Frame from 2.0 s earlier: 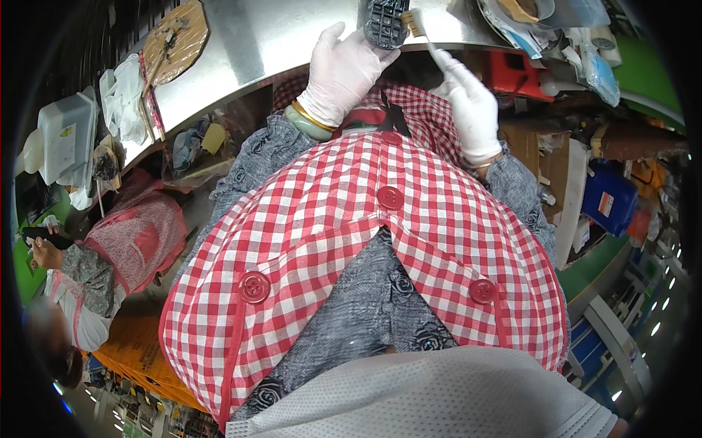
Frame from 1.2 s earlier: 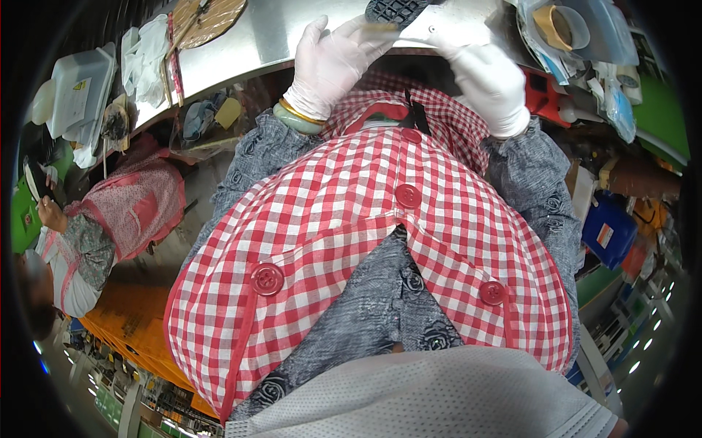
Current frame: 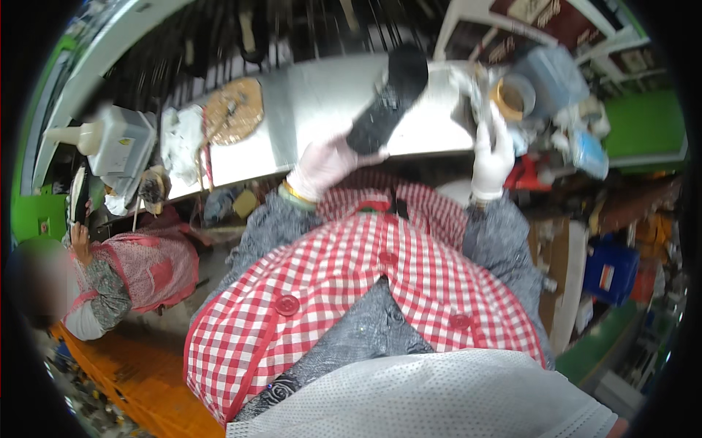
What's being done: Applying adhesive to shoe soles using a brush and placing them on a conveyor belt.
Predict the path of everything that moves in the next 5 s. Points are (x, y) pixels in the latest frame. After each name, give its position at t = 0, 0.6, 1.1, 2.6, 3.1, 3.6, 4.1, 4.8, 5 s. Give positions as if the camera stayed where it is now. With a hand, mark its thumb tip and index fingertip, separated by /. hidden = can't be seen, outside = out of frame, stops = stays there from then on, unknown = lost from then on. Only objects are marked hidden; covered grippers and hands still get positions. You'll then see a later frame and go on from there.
small adhesive brush: (483, 101) (463, 89) (436, 87) (449, 78) (444, 79) (435, 79) (427, 84) (427, 80) (427, 86)
left hand: (344, 120)/(370, 110) outside (318, 136)/(315, 117) unknown
right hand: (481, 126)/(488, 109) (456, 104)/(455, 89) (430, 114)/(431, 90) (446, 103)/(447, 95) (440, 103)/(442, 92) (434, 102)/(434, 94) (429, 105)/(431, 93) stops

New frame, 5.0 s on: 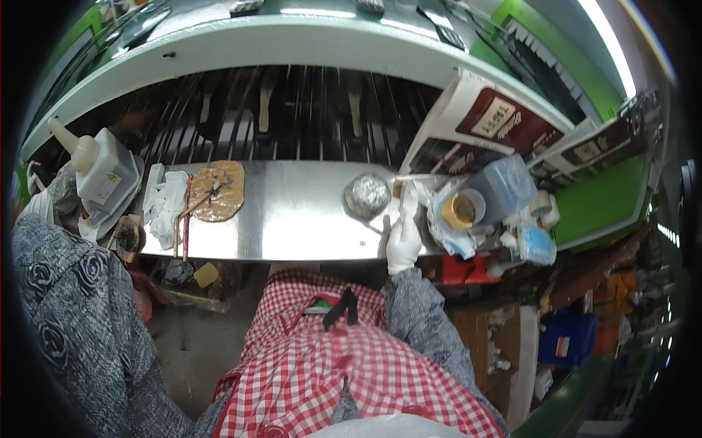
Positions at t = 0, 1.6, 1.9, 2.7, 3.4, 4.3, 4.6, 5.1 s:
small adhesive brush: (399, 198) (388, 194) (402, 198) (404, 198) (407, 203) (471, 199) (479, 213) (470, 212)
black shoe sole: (247, 7) (247, 7) (247, 7) (247, 7) outside (364, 203) (361, 204) (358, 209)
right hand: (398, 221)/(400, 207) (392, 218)/(400, 207) (400, 220)/(401, 208) (400, 222)/(402, 208) (403, 224)/(406, 212) (467, 229)/(467, 216) (486, 239)/(486, 224) (482, 234)/(478, 224)

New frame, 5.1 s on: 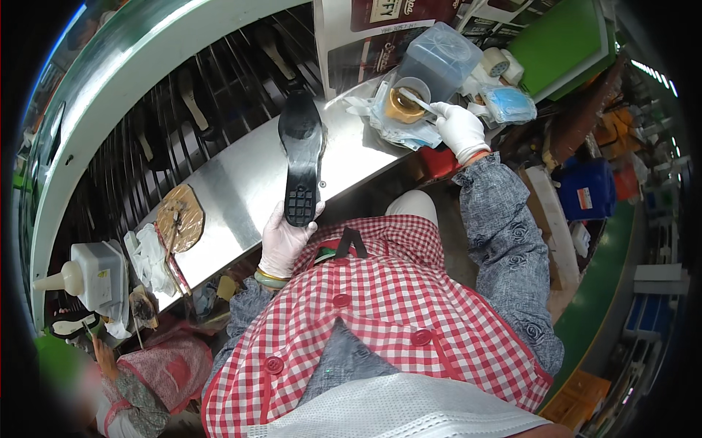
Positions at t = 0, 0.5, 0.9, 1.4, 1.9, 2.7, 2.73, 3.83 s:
small adhesive brush: (418, 102) (415, 109) (319, 129) (322, 153) (327, 170) (351, 136) (358, 133) (336, 128)
black shoe sole: (302, 157) (303, 164) (302, 175) (299, 157) (303, 151) (307, 167) (307, 168) (306, 190)
left hand: (277, 201)/(298, 188) (280, 210)/(299, 197) (285, 223)/(301, 207) (286, 199)/(304, 183) (295, 191)/(308, 174) (296, 210)/(310, 194) (296, 212)/(310, 195) (282, 235)/(299, 219)
right hand: (441, 118)/(434, 110) (441, 123)/(433, 116) (358, 142)/(344, 135) (364, 164)/(340, 151) (355, 187)/(345, 171) (365, 157)/(359, 144) (368, 154)/(362, 140) (360, 141)/(350, 128)

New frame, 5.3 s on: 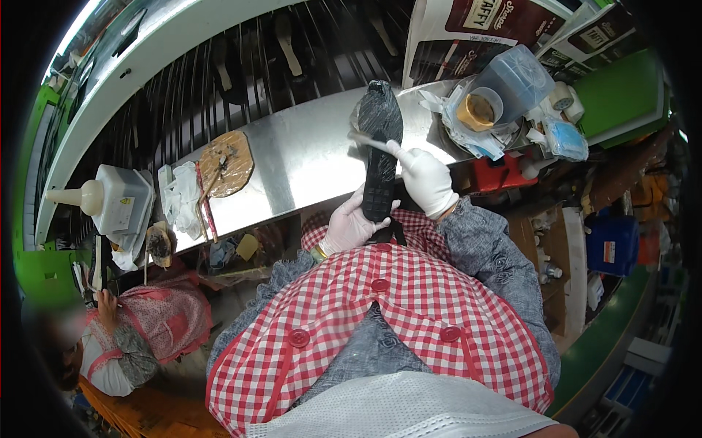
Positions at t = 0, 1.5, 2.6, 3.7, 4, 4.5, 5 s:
small adhesive brush: (374, 143) (354, 153) (355, 169) (378, 158) (390, 135) (391, 117) (383, 126)
black shoe sole: (380, 150) (350, 103) (343, 95) (341, 101) (340, 102) (335, 103) (321, 100)
left hand: (360, 192)/(378, 178) (336, 160)/(352, 130) (323, 140)/(344, 123) (318, 133)/(335, 120) (319, 133)/(334, 113) (315, 132)/(327, 114) (312, 132)/(320, 111)
right hand: (409, 160)/(395, 138) (405, 166)/(391, 147) (407, 186)/(389, 169) (416, 184)/(409, 164) (415, 169)/(408, 152) (408, 155)/(400, 137) (407, 163)/(403, 143)

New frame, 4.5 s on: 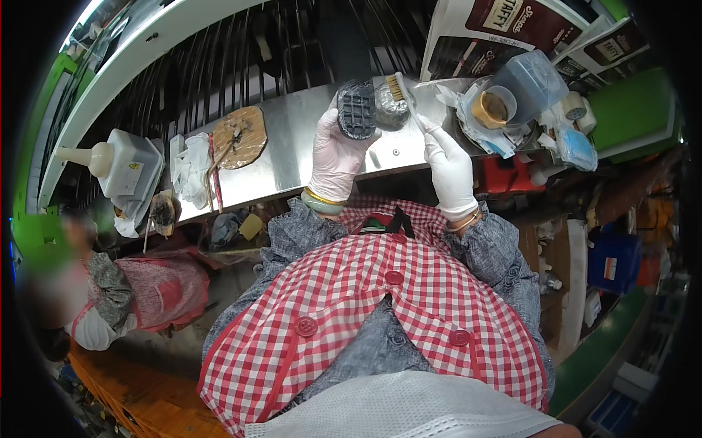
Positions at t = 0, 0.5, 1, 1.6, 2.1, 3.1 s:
small adhesive brush: (407, 102) (399, 110) (474, 103) (451, 115) (457, 117) (491, 97)
black shoe sole: (354, 83) (340, 80) (364, 83) hidden hidden hidden
black shoe sole: outside outside outside outside outside (376, 107)
left hand: (332, 109)/(346, 94) (329, 109)/(338, 90) (334, 132)/(358, 103) outside outside (362, 165)/(352, 133)
right hand: (420, 140)/(414, 122) (419, 147)/(417, 128) (464, 142)/(476, 120) (448, 144)/(447, 128) (444, 140)/(434, 136) (499, 128)/(498, 113)

